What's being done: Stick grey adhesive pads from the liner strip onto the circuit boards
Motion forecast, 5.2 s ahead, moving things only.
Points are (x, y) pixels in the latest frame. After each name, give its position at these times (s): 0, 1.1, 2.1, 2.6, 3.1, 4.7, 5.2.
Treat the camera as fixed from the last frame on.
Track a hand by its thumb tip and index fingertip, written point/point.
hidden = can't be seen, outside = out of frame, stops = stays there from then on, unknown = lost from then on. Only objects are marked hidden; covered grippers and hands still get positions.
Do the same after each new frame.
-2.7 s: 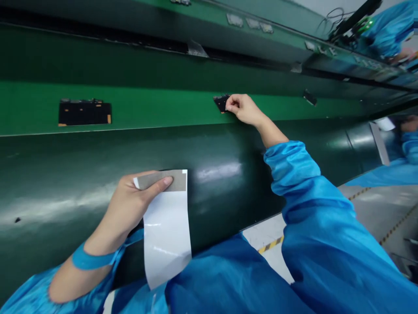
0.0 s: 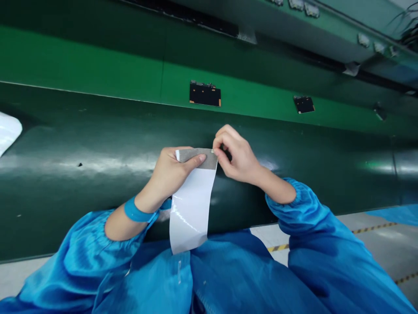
white liner strip with grey adhesive pads: (192, 197) (190, 199) (191, 190) (199, 187) (206, 187) (206, 195) (204, 198)
long empty glossy liner with curled ends: (7, 131) (7, 131) (7, 131) (7, 131) (7, 131) outside outside
left hand: (209, 157)/(196, 166) (210, 158)/(202, 166) (202, 146)/(196, 153) (78, 169)/(79, 167) outside outside (5, 194)/outside
right hand: (215, 145)/(215, 150) (216, 106)/(217, 107) (215, 119)/(217, 126) (204, 161)/(203, 148) (207, 163)/(209, 156) (208, 167)/(208, 162) (207, 175)/(205, 156)

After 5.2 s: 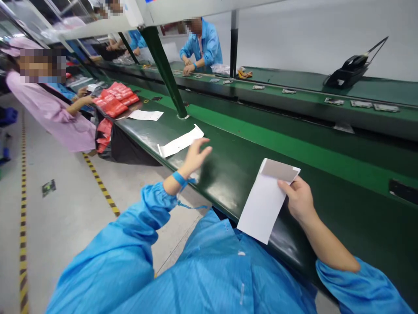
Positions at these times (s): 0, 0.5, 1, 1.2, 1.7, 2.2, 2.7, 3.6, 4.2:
white liner strip with grey adhesive pads: (266, 200) (271, 197) (263, 198) (253, 193) (255, 189) (251, 186) (248, 181) (224, 165) (221, 159)
left hand: (210, 150)/(209, 142) (285, 170)/(280, 167) (286, 174)/(281, 175) (281, 171)/(281, 171) (274, 162)/(272, 163) (270, 165)/(259, 167) (267, 162)/(255, 163) (241, 145)/(239, 149) (236, 139)/(235, 144)
right hand: (278, 180)/(279, 175) (289, 173)/(291, 174) (289, 174)/(290, 177) (286, 175)/(286, 176) (269, 170)/(271, 168) (279, 166)/(278, 165) (276, 163)/(267, 166) (245, 141)/(242, 140) (241, 138)/(236, 135)

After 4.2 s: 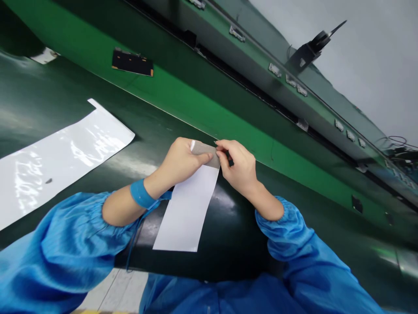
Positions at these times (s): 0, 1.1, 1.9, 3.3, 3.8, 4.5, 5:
white liner strip with grey adhesive pads: (190, 199) (179, 218) (177, 223) (179, 232) stops
left hand: (214, 155)/(209, 159) (217, 174)/(213, 178) (217, 176)/(213, 180) (219, 188)/(212, 192) (220, 187)/(215, 188) (221, 187)/(212, 190) (222, 185)/(219, 184)
right hand: (221, 151)/(213, 146) (166, 79)/(176, 67) (161, 94)/(161, 79) (66, 35)/(81, 42) (99, 60)/(90, 43) (97, 60)/(100, 63) (116, 72)/(114, 72)

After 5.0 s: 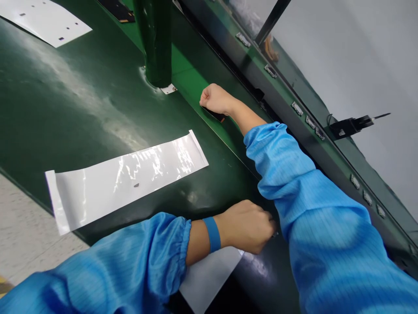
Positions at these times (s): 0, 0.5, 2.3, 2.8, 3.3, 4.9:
white liner strip with grey adhesive pads: (210, 275) (211, 270) hidden (182, 298) (138, 257) hidden
long empty glossy liner with curled ends: (129, 179) (129, 179) (0, 29) (42, 53) outside hidden
white liner sheet with a few dark specks: (42, 17) (42, 17) (7, 13) (42, 42) outside outside
left hand: (264, 235)/(261, 233) (264, 232)/(261, 230) outside outside outside outside
right hand: (202, 105)/(204, 106) (204, 111)/(215, 104) unknown

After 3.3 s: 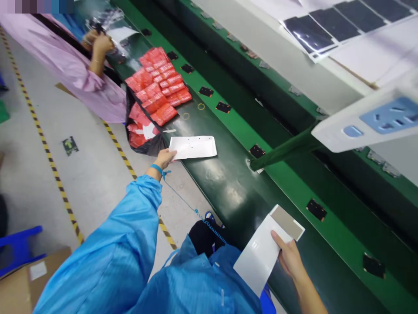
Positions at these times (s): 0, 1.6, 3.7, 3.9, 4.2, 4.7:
white liner strip with grey adhesive pads: (267, 249) (209, 266) (321, 283) (314, 299) outside outside
long empty glossy liner with curled ends: (193, 148) (148, 132) hidden hidden hidden hidden
white liner sheet with a few dark specks: (193, 145) (149, 131) hidden hidden hidden hidden
left hand: (175, 145)/(175, 148) (160, 155)/(157, 148) (330, 281)/(326, 270) (327, 299)/(322, 283) outside outside
right hand: (272, 231)/(274, 221) (220, 247)/(225, 244) unknown

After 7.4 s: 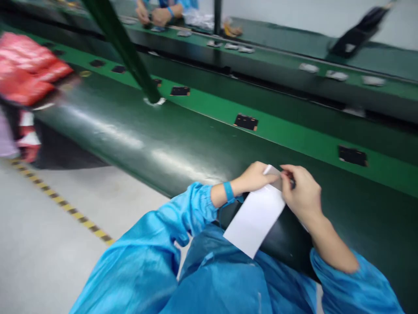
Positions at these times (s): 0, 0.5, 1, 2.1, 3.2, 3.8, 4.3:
white liner strip with grey adhesive pads: (257, 212) (245, 215) (246, 219) (244, 216) (261, 223) (249, 224) (247, 226)
left hand: (279, 178)/(274, 182) (283, 197)/(276, 201) (281, 201)/(277, 205) (281, 200)/(277, 204) (289, 215)/(283, 211) (285, 212)/(279, 207) (285, 213)/(277, 209)
right hand: (285, 176)/(280, 170) (265, 136)/(256, 124) (256, 131)/(252, 122) (270, 132)/(260, 122) (264, 117)/(267, 112) (218, 111)/(216, 112) (225, 114)/(222, 115)

